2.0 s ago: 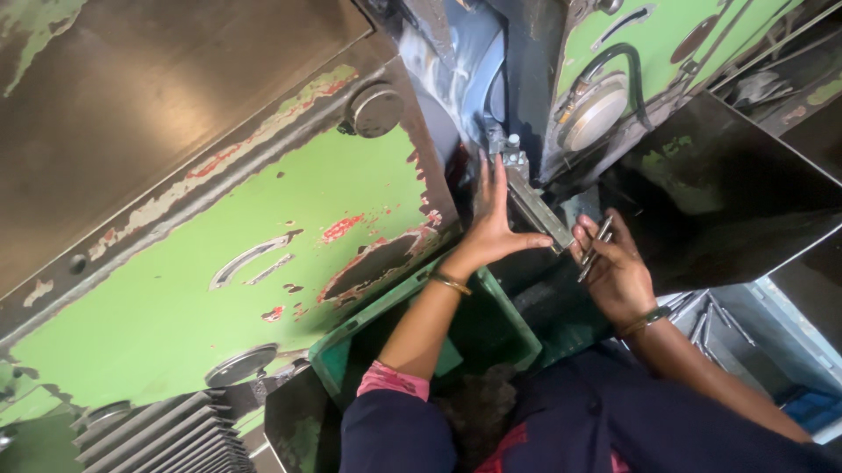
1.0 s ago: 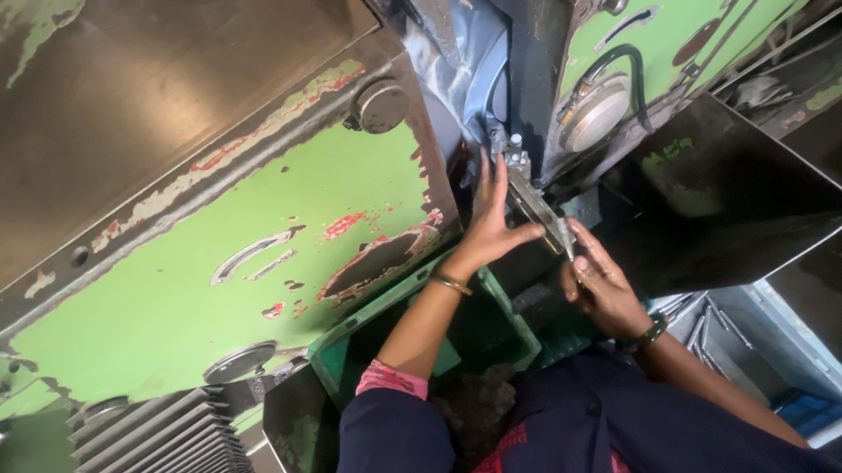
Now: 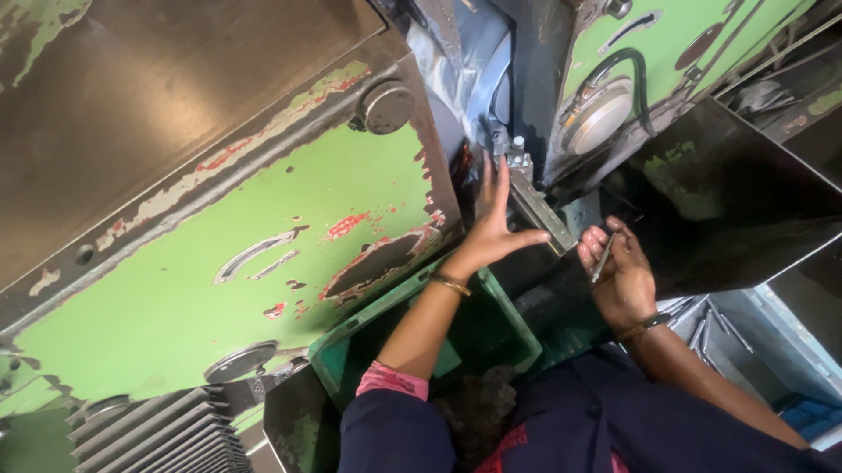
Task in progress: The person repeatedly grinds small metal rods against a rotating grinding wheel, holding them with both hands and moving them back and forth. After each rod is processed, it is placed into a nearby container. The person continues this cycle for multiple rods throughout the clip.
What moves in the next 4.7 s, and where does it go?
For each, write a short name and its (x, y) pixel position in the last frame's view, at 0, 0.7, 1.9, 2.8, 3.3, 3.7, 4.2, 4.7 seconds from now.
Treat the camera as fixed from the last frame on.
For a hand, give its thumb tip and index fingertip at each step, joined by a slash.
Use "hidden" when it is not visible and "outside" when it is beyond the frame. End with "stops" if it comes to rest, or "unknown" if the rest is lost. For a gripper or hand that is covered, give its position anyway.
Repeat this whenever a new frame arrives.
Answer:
small bunch of metal rods: (603, 258) (558, 252) (561, 252) hidden hidden hidden hidden hidden
left hand: (545, 240)/(497, 156) (530, 210)/(501, 154) (539, 228)/(500, 156) (526, 211)/(505, 164) (497, 209)/(474, 161) (505, 210)/(480, 160) (510, 212)/(482, 160) (514, 213)/(484, 160)
right hand: (622, 233)/(609, 221) (585, 252)/(583, 259) (588, 247)/(581, 262) (605, 269)/(586, 271) (821, 328)/(806, 322) (634, 314)/(674, 306) (624, 300)/(674, 305) (633, 329)/(669, 308)

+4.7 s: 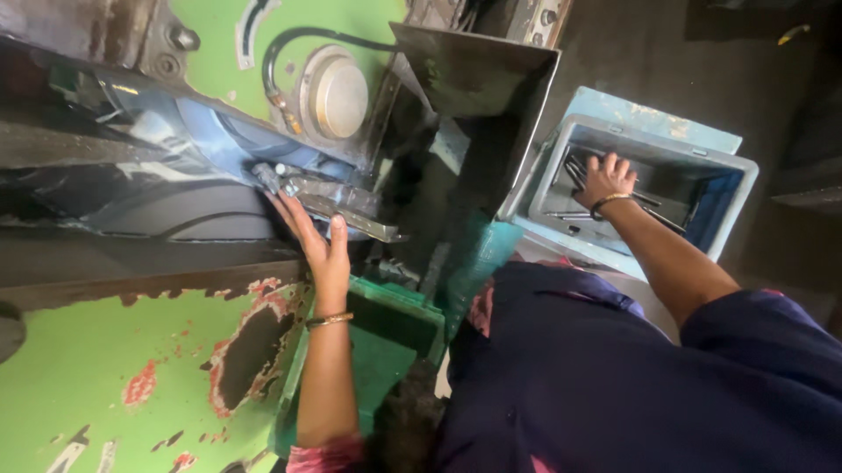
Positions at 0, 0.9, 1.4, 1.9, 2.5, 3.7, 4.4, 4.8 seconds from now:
bunch of metal rods: (581, 172) (578, 190) (604, 171) (606, 181) (590, 201) (358, 297) (358, 275) (307, 311)
left hand: (341, 215)/(279, 190) (343, 206)/(281, 179) (344, 204)/(283, 177) (344, 203)/(283, 176) (347, 201)/(284, 176) (358, 210)/(287, 185) (354, 209)/(292, 183) (389, 224)/(286, 185)
right hand: (573, 197)/(592, 155) (595, 182)/(600, 165) (600, 170)/(601, 156) (609, 165)/(604, 163) (597, 181)/(592, 171) (416, 207)/(418, 216) (425, 191)/(407, 188) (404, 240)/(384, 206)

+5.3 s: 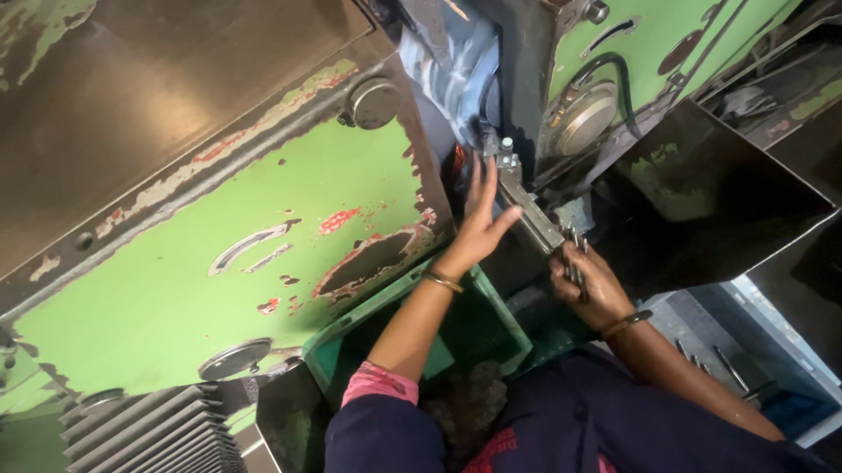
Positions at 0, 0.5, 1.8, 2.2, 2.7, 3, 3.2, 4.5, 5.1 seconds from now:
left hand: (522, 213)/(488, 158) (531, 237)/(488, 158) (525, 216)/(493, 159) (540, 244)/(490, 156) (523, 213)/(496, 157) (517, 209)/(495, 161) (533, 236)/(489, 160) (521, 219)/(490, 161) (537, 245)/(486, 159)
right hand: (570, 243)/(556, 241) (590, 237)/(582, 219) (574, 247)/(559, 228) (573, 250)/(559, 223) (581, 248)/(560, 231) (571, 250)/(564, 262) (566, 261)/(564, 263) (587, 242)/(573, 230) (567, 256)/(553, 228)

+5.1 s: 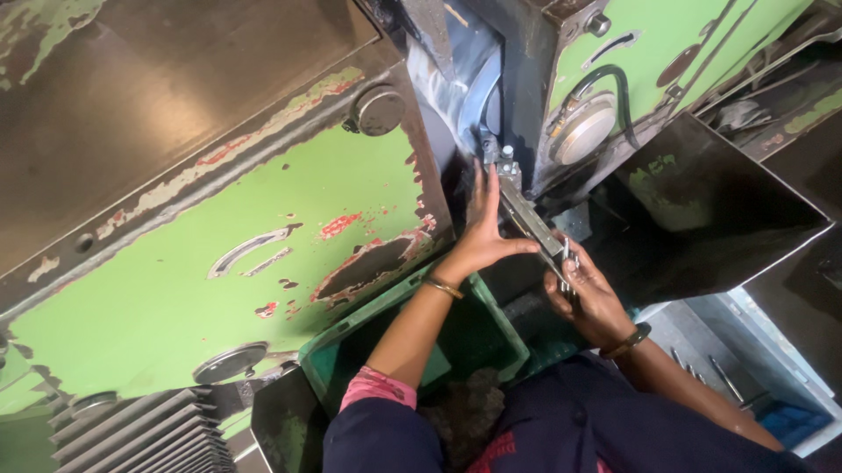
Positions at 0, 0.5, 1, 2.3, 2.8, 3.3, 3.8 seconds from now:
bunch of metal rods: (567, 267) (573, 266) (573, 262) (576, 270) (588, 254) (576, 259) (560, 269)
left hand: (536, 251)/(488, 163) (524, 223)/(490, 165) (529, 233)/(491, 163) (514, 209)/(493, 165) (531, 242)/(490, 163) (519, 220)/(491, 165) (537, 252)/(489, 164)
right hand: (567, 262)/(553, 234) (581, 249)/(563, 228) (586, 247)/(564, 234) (580, 254)/(576, 246) (594, 246)/(584, 233) (585, 250)/(567, 231) (565, 262)/(550, 237)

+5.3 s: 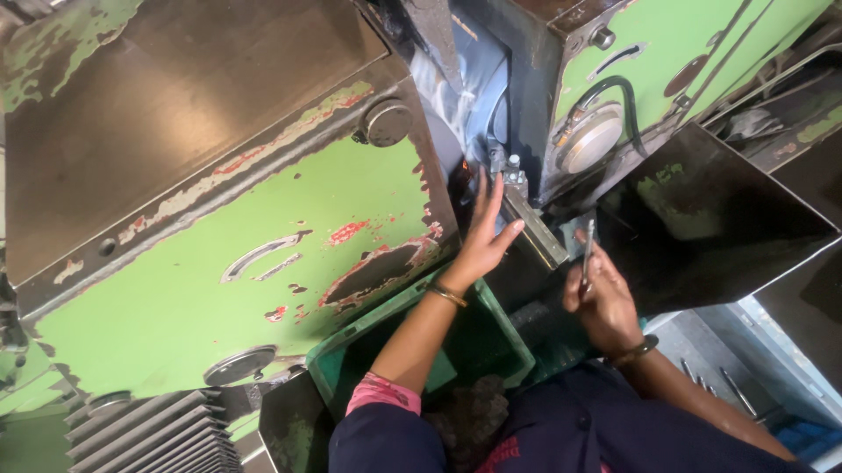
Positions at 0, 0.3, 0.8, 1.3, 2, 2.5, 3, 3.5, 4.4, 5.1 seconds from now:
bunch of metal rods: (587, 255) (557, 274) hidden hidden hidden hidden hidden hidden hidden hidden
bunch of metal rods: hidden hidden hidden hidden hidden hidden (689, 422) (689, 402) (702, 407) (731, 396)
left hand: (522, 225)/(497, 173) (541, 260)/(493, 173) (526, 227)/(496, 175) (533, 242)/(497, 172) (523, 224)/(503, 175) (520, 222)/(504, 177) (503, 222)/(485, 174) (510, 223)/(492, 177) (515, 221)/(499, 178) (520, 220)/(500, 177)
right hand: (596, 262)/(579, 238) (571, 270)/(563, 239) (582, 260)/(563, 241) (581, 259)/(562, 243) (591, 260)/(567, 244) (780, 381)/(729, 329) (729, 390)/(744, 382) (678, 422)/(701, 384) (682, 418)/(706, 394) (713, 376)/(706, 385)

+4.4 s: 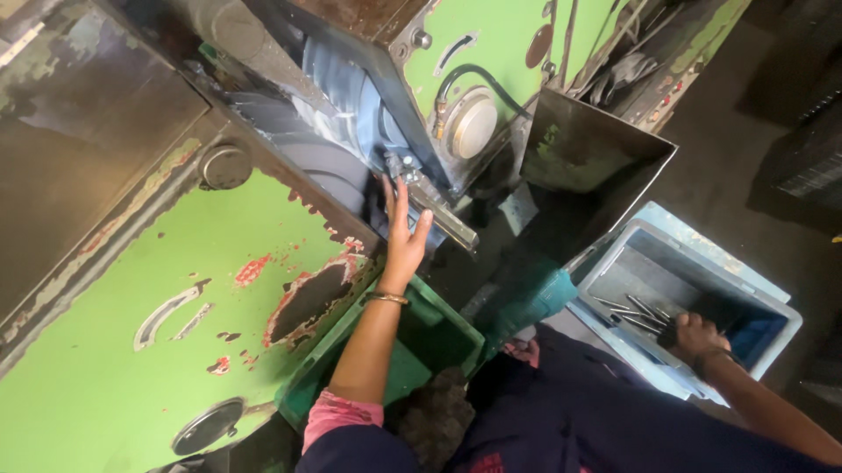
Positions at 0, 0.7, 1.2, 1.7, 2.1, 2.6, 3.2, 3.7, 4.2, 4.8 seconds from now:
bunch of metal rods: (671, 328) (685, 310) (679, 303) (663, 327) (660, 301) (497, 244) (488, 253) (509, 243) (498, 237) (494, 245)
left hand: (429, 212)/(401, 178) (430, 210)/(400, 177) (429, 210)/(399, 176) (427, 210)/(396, 177) (429, 210)/(396, 178) (430, 212)/(395, 180) (461, 246)/(386, 180) (457, 242)/(390, 182) (432, 219)/(393, 180) (459, 246)/(391, 180)
right hand: (658, 345)/(674, 315) (668, 297)/(666, 307) (666, 278)/(658, 285) (644, 306)/(640, 304) (654, 301)/(625, 282) (495, 234)/(490, 247) (485, 241)/(477, 243) (510, 224)/(503, 220) (510, 236)/(489, 230) (492, 237)/(483, 254)

